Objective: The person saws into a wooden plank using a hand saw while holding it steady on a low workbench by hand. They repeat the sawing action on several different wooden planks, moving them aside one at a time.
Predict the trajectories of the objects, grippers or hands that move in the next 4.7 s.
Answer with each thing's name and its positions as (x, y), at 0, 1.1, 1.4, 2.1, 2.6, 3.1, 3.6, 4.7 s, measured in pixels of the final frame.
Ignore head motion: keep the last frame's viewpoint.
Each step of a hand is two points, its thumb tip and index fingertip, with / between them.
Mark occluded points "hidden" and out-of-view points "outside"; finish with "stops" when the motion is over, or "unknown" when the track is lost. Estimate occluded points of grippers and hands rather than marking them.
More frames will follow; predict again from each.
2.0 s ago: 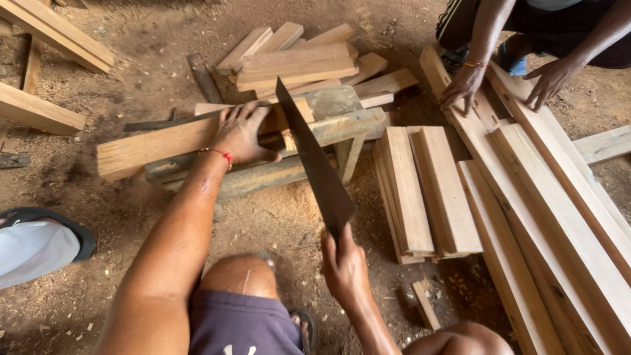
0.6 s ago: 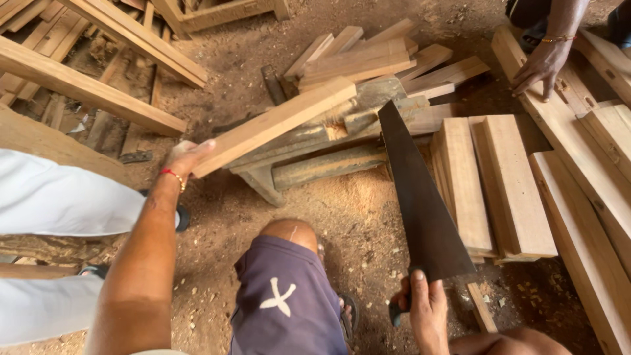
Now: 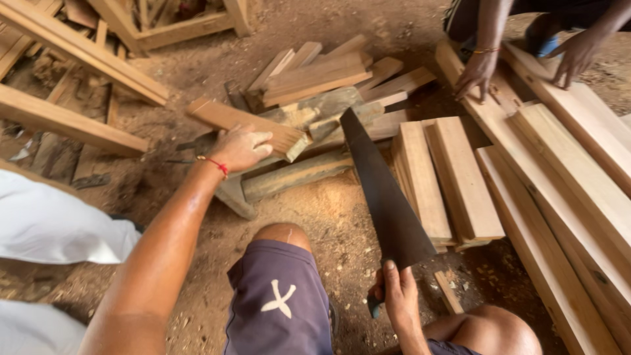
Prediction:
hand saw: (385, 202) (389, 200) (385, 198) (319, 153) (314, 147) (311, 142) (321, 160) (320, 161)
short light wooden plank: (246, 128) (243, 134) (245, 134) (241, 138) (238, 138) (238, 138) (237, 139) (233, 139)
left hand: (267, 151)/(266, 137) (290, 119)/(283, 99) (293, 156)/(285, 104) (296, 153)/(282, 110) (293, 155)/(281, 108) (293, 156)/(284, 109) (293, 157)/(281, 109) (292, 156)/(278, 107)
right hand: (389, 262)/(383, 267) (394, 260)/(383, 273) (391, 267)/(386, 263) (335, 213)/(331, 208) (330, 200)/(324, 212) (327, 197)/(320, 209) (337, 217)/(327, 229) (335, 221)/(326, 234)

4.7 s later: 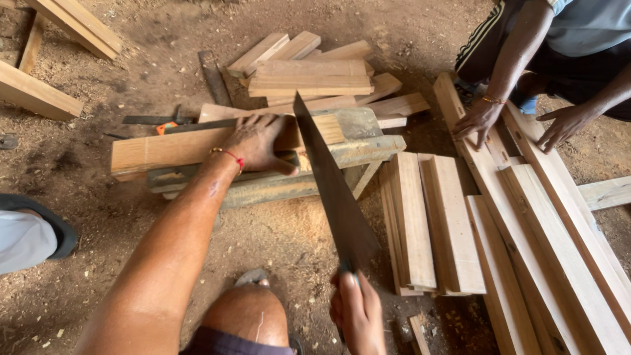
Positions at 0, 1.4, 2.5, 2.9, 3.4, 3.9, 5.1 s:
hand saw: (336, 197) (327, 162) (343, 221) (331, 173) (319, 139) (347, 233) (333, 186)
right hand: (349, 274)/(333, 286) (336, 234)/(324, 243) (352, 299)/(335, 306) (336, 250)/(326, 262) (323, 197)/(310, 209) (358, 319)/(340, 325) (341, 266)/(328, 274)

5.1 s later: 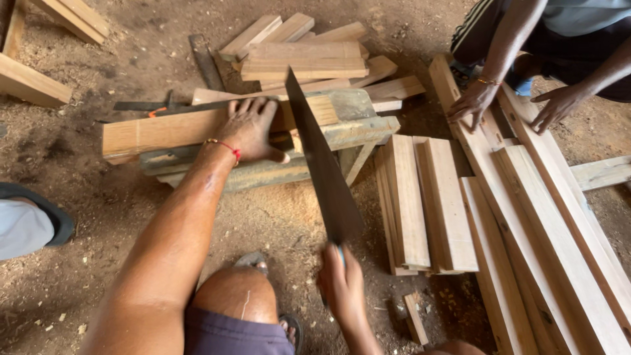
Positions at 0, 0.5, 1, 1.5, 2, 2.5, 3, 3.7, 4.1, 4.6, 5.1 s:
hand saw: (325, 173) (310, 121) (339, 217) (321, 159) (311, 116) (335, 189) (348, 229) (348, 226) (327, 157) (346, 228) (335, 200)
right hand: (333, 251)/(321, 259) (318, 181)/(307, 193) (353, 300)/(350, 281) (329, 232)/(336, 220) (316, 175)/(317, 173) (343, 262)/(342, 261) (355, 313)/(355, 299) (350, 308)/(363, 288) (334, 228)/(344, 216) (354, 310)/(355, 303) (340, 276)/(337, 283)

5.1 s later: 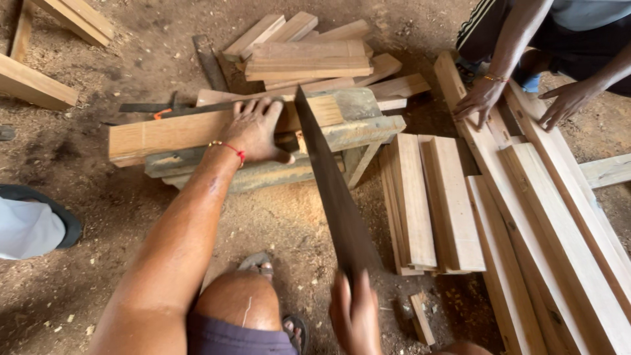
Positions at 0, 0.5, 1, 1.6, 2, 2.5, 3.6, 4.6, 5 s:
hand saw: (336, 197) (316, 124) (342, 216) (347, 219) (323, 150) (322, 134) (387, 234) (387, 227) (396, 225)
left hand: (291, 167)/(279, 100) (290, 165)/(276, 99) (288, 163)/(277, 97) (292, 166)/(279, 100) (291, 167)/(278, 101) (292, 163)/(279, 99) (295, 117)/(278, 87) (295, 139)/(285, 118) (292, 130)/(293, 106)
right hand: (341, 273)/(338, 281) (321, 197)/(324, 190) (349, 290)/(355, 275) (357, 300)/(370, 284) (330, 222)/(330, 218) (328, 201)/(332, 193) (377, 306)/(374, 289) (379, 297)/(367, 286) (388, 293)/(377, 284)

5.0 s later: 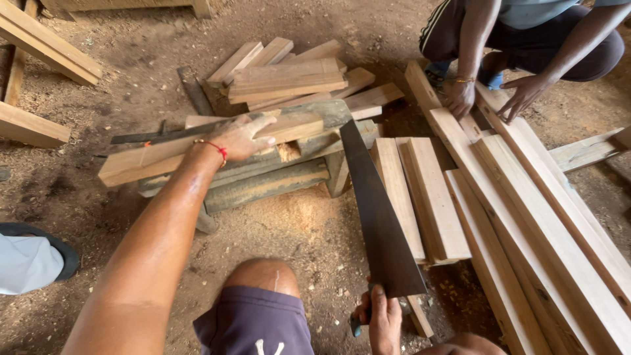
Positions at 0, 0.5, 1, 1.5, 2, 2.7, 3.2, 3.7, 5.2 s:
hand saw: (380, 222) (370, 224) (367, 206) (321, 167) (311, 161) (301, 140) (313, 166) (295, 139) (302, 140)
left hand: (272, 141)/(272, 120) (281, 147)/(274, 115) (281, 172)/(272, 115) (280, 173)/(273, 112) (278, 173)/(272, 113) (275, 171)/(273, 112) (275, 173)/(270, 114) (272, 171)/(270, 114) (278, 172)/(261, 115)
right hand: (379, 287)/(369, 280) (367, 288)/(359, 282) (377, 292)/(372, 280) (338, 237)/(334, 242) (331, 228)/(327, 229) (318, 201)/(318, 200) (329, 236)/(328, 242) (310, 200)/(311, 193) (315, 206)/(315, 199)

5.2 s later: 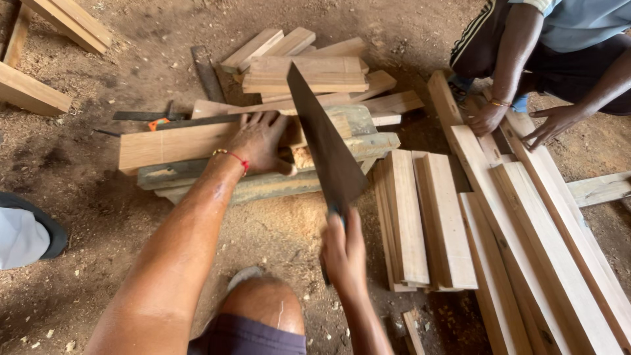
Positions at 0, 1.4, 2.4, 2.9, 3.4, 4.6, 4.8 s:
hand saw: (327, 150) (319, 133) (334, 177) (317, 128) (339, 198) (352, 237) (332, 176)
right hand: (333, 222)/(333, 212) (326, 200)/(326, 192) (338, 260)/(337, 249) (322, 188)/(321, 181) (343, 275)/(340, 262) (358, 322)/(361, 303) (335, 247)/(338, 235)

